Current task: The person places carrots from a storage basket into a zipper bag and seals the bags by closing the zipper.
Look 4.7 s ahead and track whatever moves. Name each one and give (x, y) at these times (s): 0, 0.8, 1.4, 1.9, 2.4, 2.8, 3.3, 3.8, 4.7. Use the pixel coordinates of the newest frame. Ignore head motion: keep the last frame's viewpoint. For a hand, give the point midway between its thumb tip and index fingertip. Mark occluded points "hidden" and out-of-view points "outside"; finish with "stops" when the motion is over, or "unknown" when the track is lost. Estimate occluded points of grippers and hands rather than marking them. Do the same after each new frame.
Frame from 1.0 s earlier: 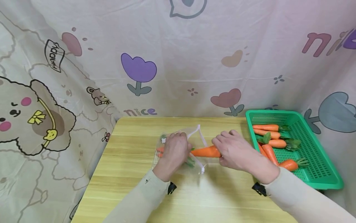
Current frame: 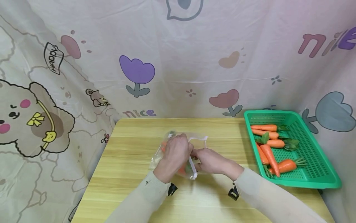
left hand: (183, 146) (184, 145) (182, 153) (179, 152) (182, 150) stops
right hand: (189, 164) (203, 162) (201, 158) (195, 156) (203, 160) (205, 161) (230, 142) (272, 138) (279, 142)

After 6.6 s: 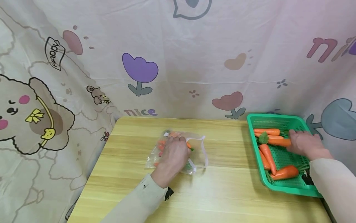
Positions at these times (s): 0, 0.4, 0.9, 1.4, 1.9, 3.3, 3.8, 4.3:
clear zipper bag: (177, 152) (177, 152) (177, 152) (177, 152) (178, 156) (183, 154) (182, 159) (183, 160)
orange carrot: hidden (269, 130) (229, 142) (192, 144) (180, 142) hidden hidden hidden
left hand: (182, 150) (181, 150) (181, 149) (184, 149) (188, 150) (176, 145) (178, 148) (185, 153)

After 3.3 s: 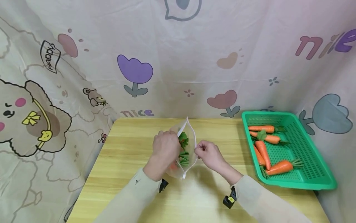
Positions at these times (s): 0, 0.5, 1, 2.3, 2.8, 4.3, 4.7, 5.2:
orange carrot: (267, 138) (267, 138) (267, 138) hidden (266, 137) (267, 134) (268, 128) (244, 125)
left hand: (172, 144) (174, 147) (181, 151) (180, 149) stops
right hand: (194, 153) (192, 157) (203, 162) (258, 132) (275, 137) (276, 138) (278, 136) (258, 133)

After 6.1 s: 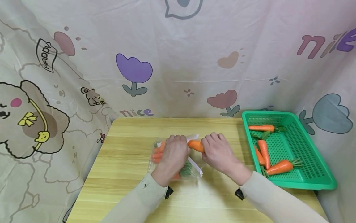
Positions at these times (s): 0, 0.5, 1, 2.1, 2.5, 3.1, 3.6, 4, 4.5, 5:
orange carrot: (192, 144) (181, 146) hidden hidden hidden hidden hidden hidden hidden hidden
right hand: (202, 149) (193, 149) (189, 152) (201, 155) (202, 156) (211, 145) (250, 128) (272, 126) (272, 127) (269, 129)

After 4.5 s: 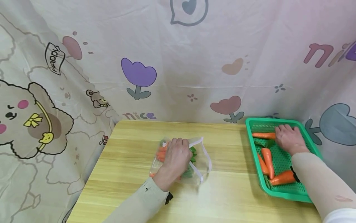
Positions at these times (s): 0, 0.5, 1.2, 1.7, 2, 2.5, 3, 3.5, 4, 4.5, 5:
orange carrot: (266, 136) (265, 135) (267, 139) (269, 140) (272, 141) (272, 137) (268, 131) (254, 129) (221, 145) (194, 156) (186, 161)
right hand: (277, 135) (274, 136) (281, 141) (280, 144) (283, 146) (283, 143) (282, 137) (270, 134) (236, 146) (203, 158) (193, 162)

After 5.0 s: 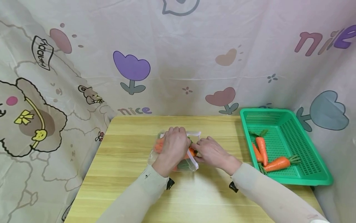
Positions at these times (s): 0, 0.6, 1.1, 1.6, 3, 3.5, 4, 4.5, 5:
orange carrot: (263, 150) (263, 150) (263, 150) (263, 150) (263, 151) (263, 152) (269, 149) (270, 148) (273, 135)
right hand: (189, 154) (195, 155) (201, 149) (200, 148) (262, 140) (262, 142) (274, 141) (277, 141) (286, 137)

